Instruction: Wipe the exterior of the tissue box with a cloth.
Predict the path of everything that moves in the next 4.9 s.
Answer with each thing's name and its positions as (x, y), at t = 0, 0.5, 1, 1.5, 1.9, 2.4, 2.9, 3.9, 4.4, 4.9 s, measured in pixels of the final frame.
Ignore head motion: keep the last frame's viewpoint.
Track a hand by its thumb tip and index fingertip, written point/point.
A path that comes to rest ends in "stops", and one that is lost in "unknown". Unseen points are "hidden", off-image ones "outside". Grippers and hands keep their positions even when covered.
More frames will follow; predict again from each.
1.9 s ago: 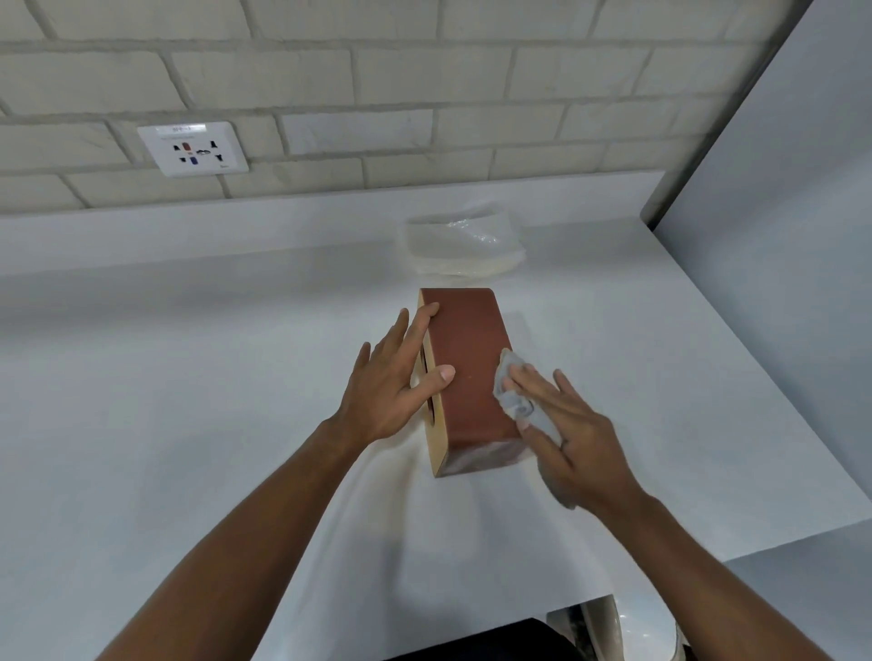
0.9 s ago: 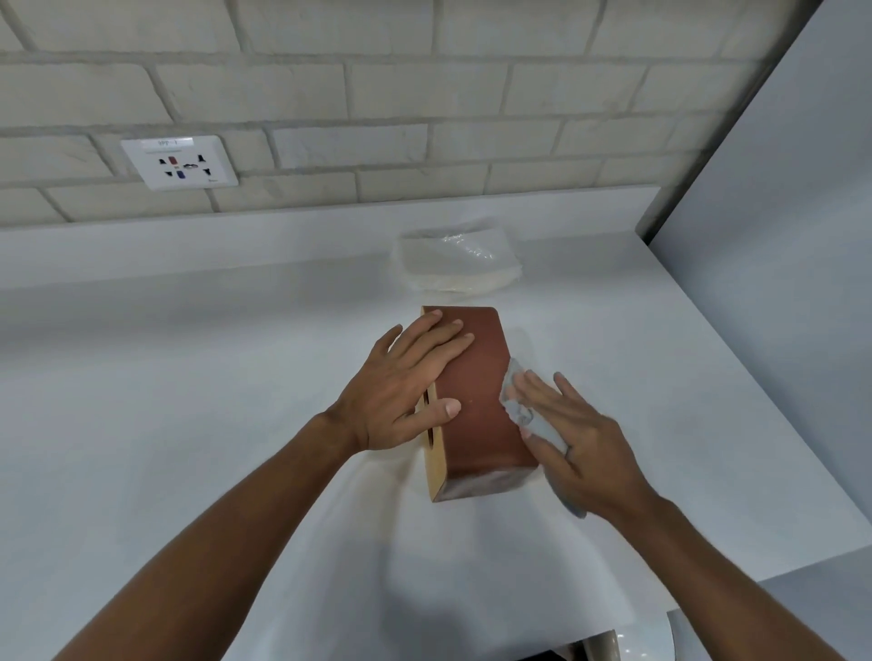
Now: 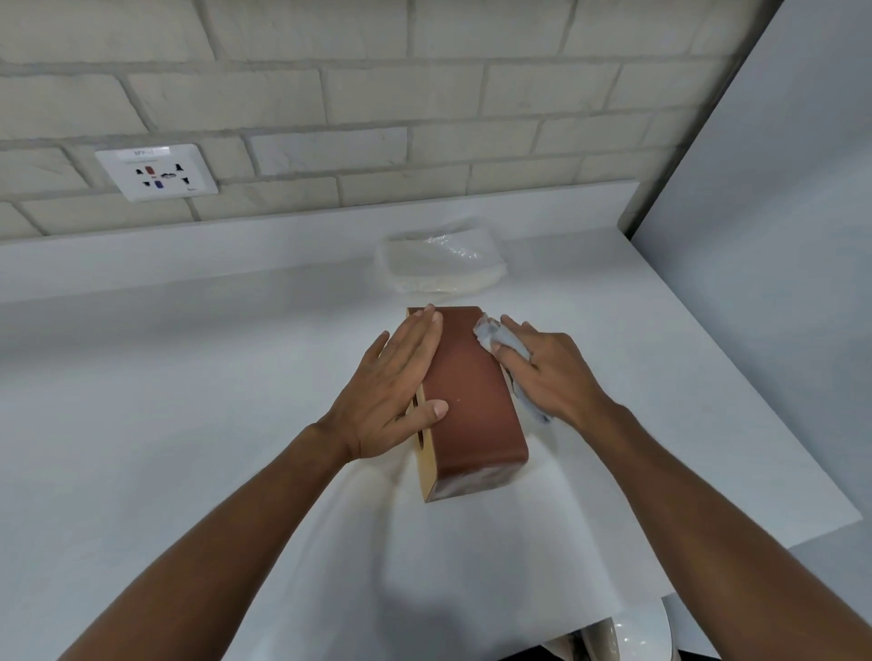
red-brown tissue box with wooden lid: (467, 402) (467, 402) (465, 398) (453, 396) (468, 400) (467, 389) (486, 347) (470, 354) (469, 359) (459, 365)
gray cleaning cloth: (504, 352) (514, 366) (493, 346) (493, 400) (555, 420) (537, 442) (572, 352) (489, 275) (448, 280) (453, 305)
left hand: (448, 393)/(434, 316) (448, 394)/(438, 320) (449, 390)/(437, 317) (447, 391)/(434, 319) (451, 403)/(432, 316) (428, 526)/(433, 376) (478, 353)/(426, 257) (468, 390)/(424, 264) (467, 382)/(436, 285) (460, 390)/(440, 282)
right hand: (499, 343)/(492, 324) (510, 357)/(499, 371) (490, 344)/(481, 319) (491, 435)/(480, 392) (563, 391)/(559, 428) (534, 405)/(509, 446) (582, 311)/(555, 370) (475, 268)/(464, 246) (438, 283)/(417, 279) (447, 315)/(422, 301)

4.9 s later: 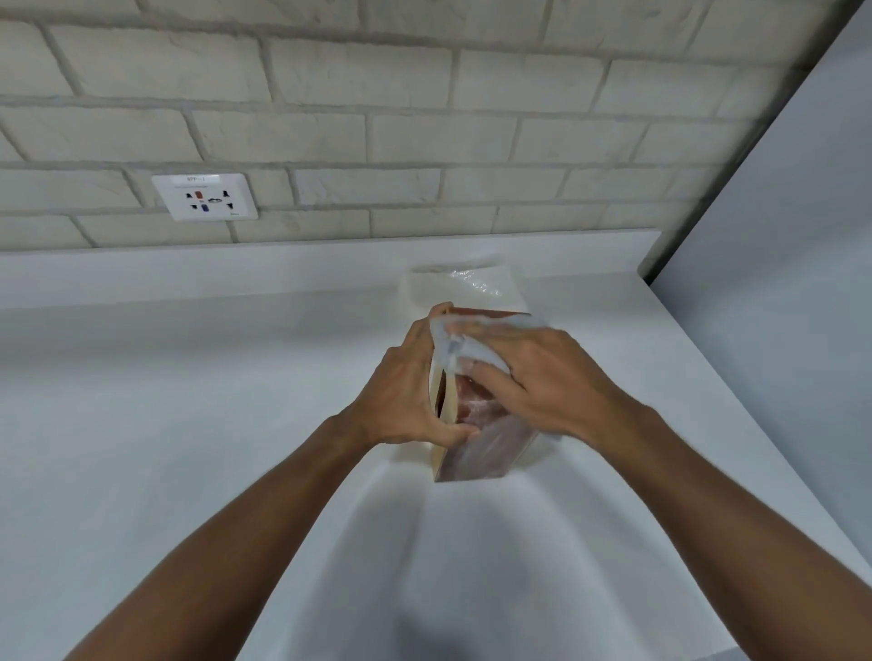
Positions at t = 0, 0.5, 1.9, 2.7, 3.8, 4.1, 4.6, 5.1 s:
red-brown tissue box with wooden lid: (480, 403) (491, 394) (494, 393) (492, 398) stops
gray cleaning cloth: (480, 346) (528, 353) (498, 328) (501, 332) (465, 308) (532, 320) (508, 340) (507, 345)
left hand: (480, 429)/(465, 320) (483, 432)/(454, 305) (495, 428)/(455, 293) (512, 417)/(447, 277) (497, 433)/(469, 328) (496, 432)/(459, 316) (498, 432)/(469, 311) (498, 430)/(462, 318)
right hand: (473, 355)/(450, 340) (528, 359)/(512, 324) (494, 334)/(480, 302) (490, 338)/(472, 317) (449, 305)/(461, 339) (518, 311)/(516, 334) (502, 352)/(485, 324) (497, 362)/(483, 328)

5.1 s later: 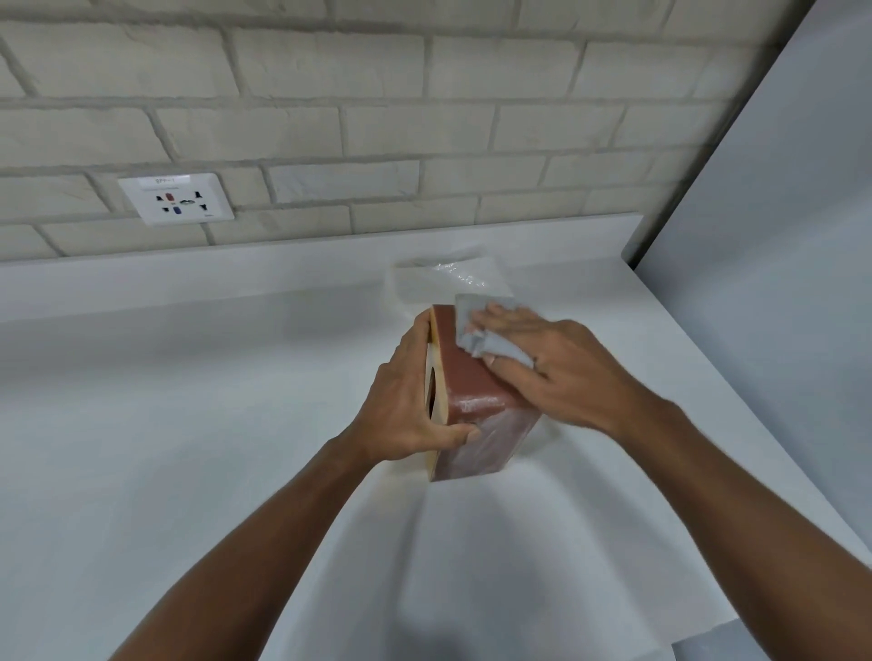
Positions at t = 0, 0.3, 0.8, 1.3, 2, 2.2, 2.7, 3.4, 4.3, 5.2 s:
gray cleaning cloth: (493, 337) (479, 340) (518, 355) (497, 392) (518, 391) (503, 409) (507, 408) (551, 361) (564, 358) (534, 317)
left hand: (489, 423)/(447, 311) (484, 423)/(452, 319) (489, 426)/(450, 315) (478, 445)/(464, 319) (484, 430)/(471, 322) (481, 428)/(470, 324) (477, 428)/(465, 318) (495, 430)/(449, 292) (494, 442)/(449, 297) (493, 437)/(456, 303)
right hand: (485, 355)/(469, 321) (470, 351)/(449, 326) (517, 373)/(494, 334) (485, 436)/(457, 382) (507, 420)/(500, 372) (481, 448)/(468, 397) (491, 441)/(479, 392) (548, 363)/(523, 369) (559, 354)/(545, 327) (519, 314)/(503, 330)

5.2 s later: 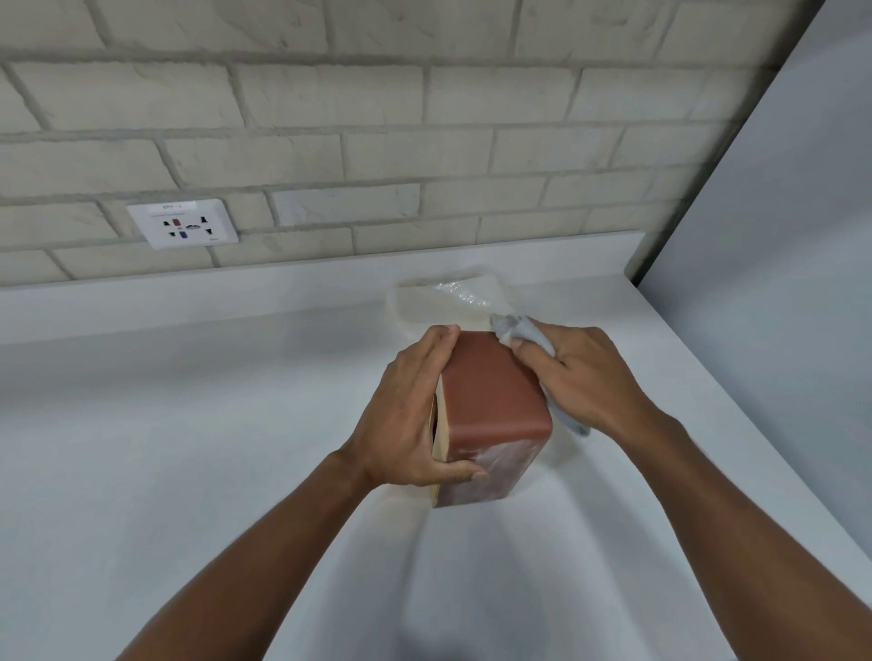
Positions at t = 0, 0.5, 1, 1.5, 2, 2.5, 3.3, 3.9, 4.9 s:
red-brown tissue box with wooden lid: (489, 414) (489, 413) (482, 415) (481, 418) (478, 425) (483, 422) (478, 408) (468, 424) (473, 426)
gray cleaning cloth: (531, 341) (527, 335) (497, 347) (480, 364) (471, 353) (472, 345) (579, 396) (543, 352) (535, 393)
left hand: (490, 463)/(453, 327) (489, 467)/(453, 323) (494, 461)/(432, 312) (491, 459)/(428, 309) (489, 462)/(429, 311) (489, 456)/(431, 314) (485, 424)/(446, 305) (451, 350)/(435, 310) (436, 333)/(443, 347)
right hand: (515, 338)/(501, 353) (512, 327)/(506, 347) (494, 356)/(475, 331) (479, 386)/(451, 356) (456, 361)/(436, 333) (453, 349)/(437, 318) (599, 357)/(568, 389) (553, 324)/(533, 356) (541, 366)/(521, 395)

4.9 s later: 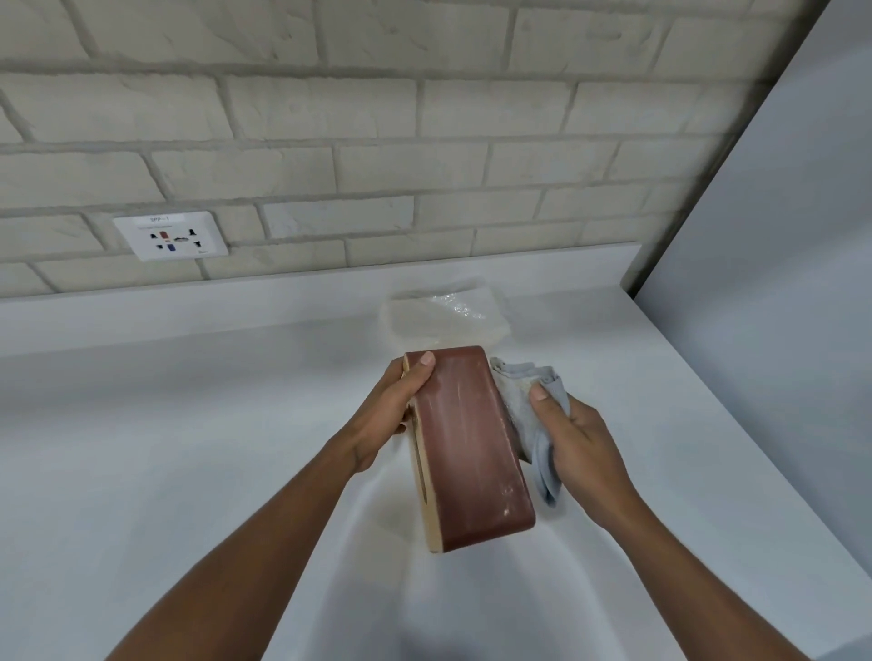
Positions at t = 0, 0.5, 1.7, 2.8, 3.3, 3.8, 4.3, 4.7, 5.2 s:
gray cleaning cloth: (531, 414) (535, 407) (450, 377) (445, 380) (449, 370) (435, 367) (447, 375) stops
left hand: (429, 351)/(437, 364) (443, 386)/(394, 332) (443, 418)/(407, 352) (431, 410)/(401, 356) (433, 411)/(403, 352) stops
right hand: (536, 386)/(517, 416) (544, 377)/(541, 432) (438, 401)/(422, 367) (432, 398)/(415, 369) (439, 379)/(428, 355) (433, 373)/(420, 347) (443, 387)/(432, 357) stops

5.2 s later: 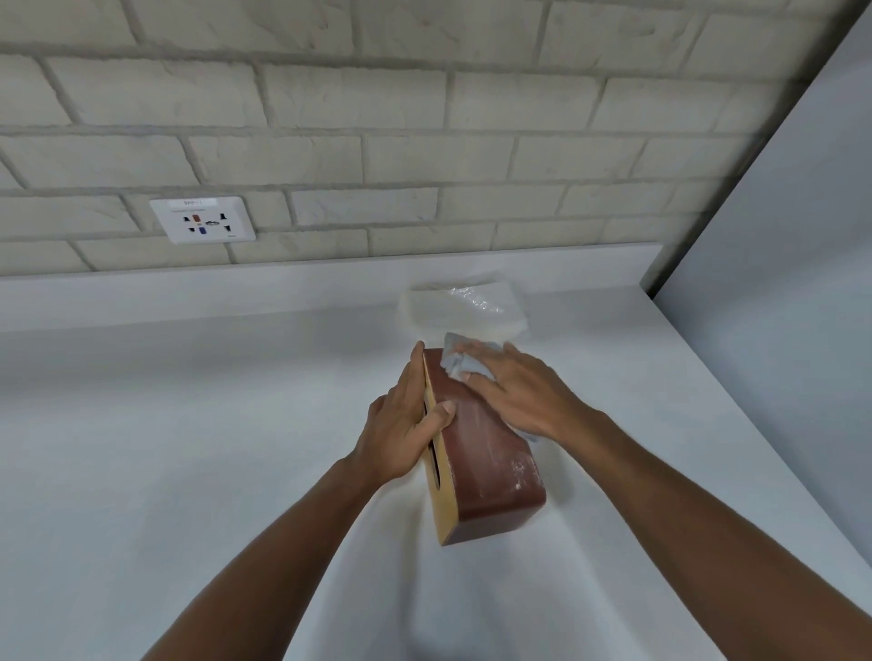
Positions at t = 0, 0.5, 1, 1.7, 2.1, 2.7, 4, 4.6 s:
gray cleaning cloth: (471, 361) (445, 359) (454, 369) (443, 359) (495, 358) (512, 381) (555, 380) (514, 379)
left hand: (450, 397)/(423, 337) (450, 398)/(446, 358) (449, 397)/(431, 339) (451, 400)/(438, 349) (448, 399)/(418, 339) stops
right hand: (463, 369)/(454, 341) (442, 361)/(429, 338) (447, 383)/(426, 354) (439, 366)/(419, 354) (492, 353)/(481, 361) (510, 380)/(505, 357) (567, 344)/(555, 405) (507, 371)/(503, 402)

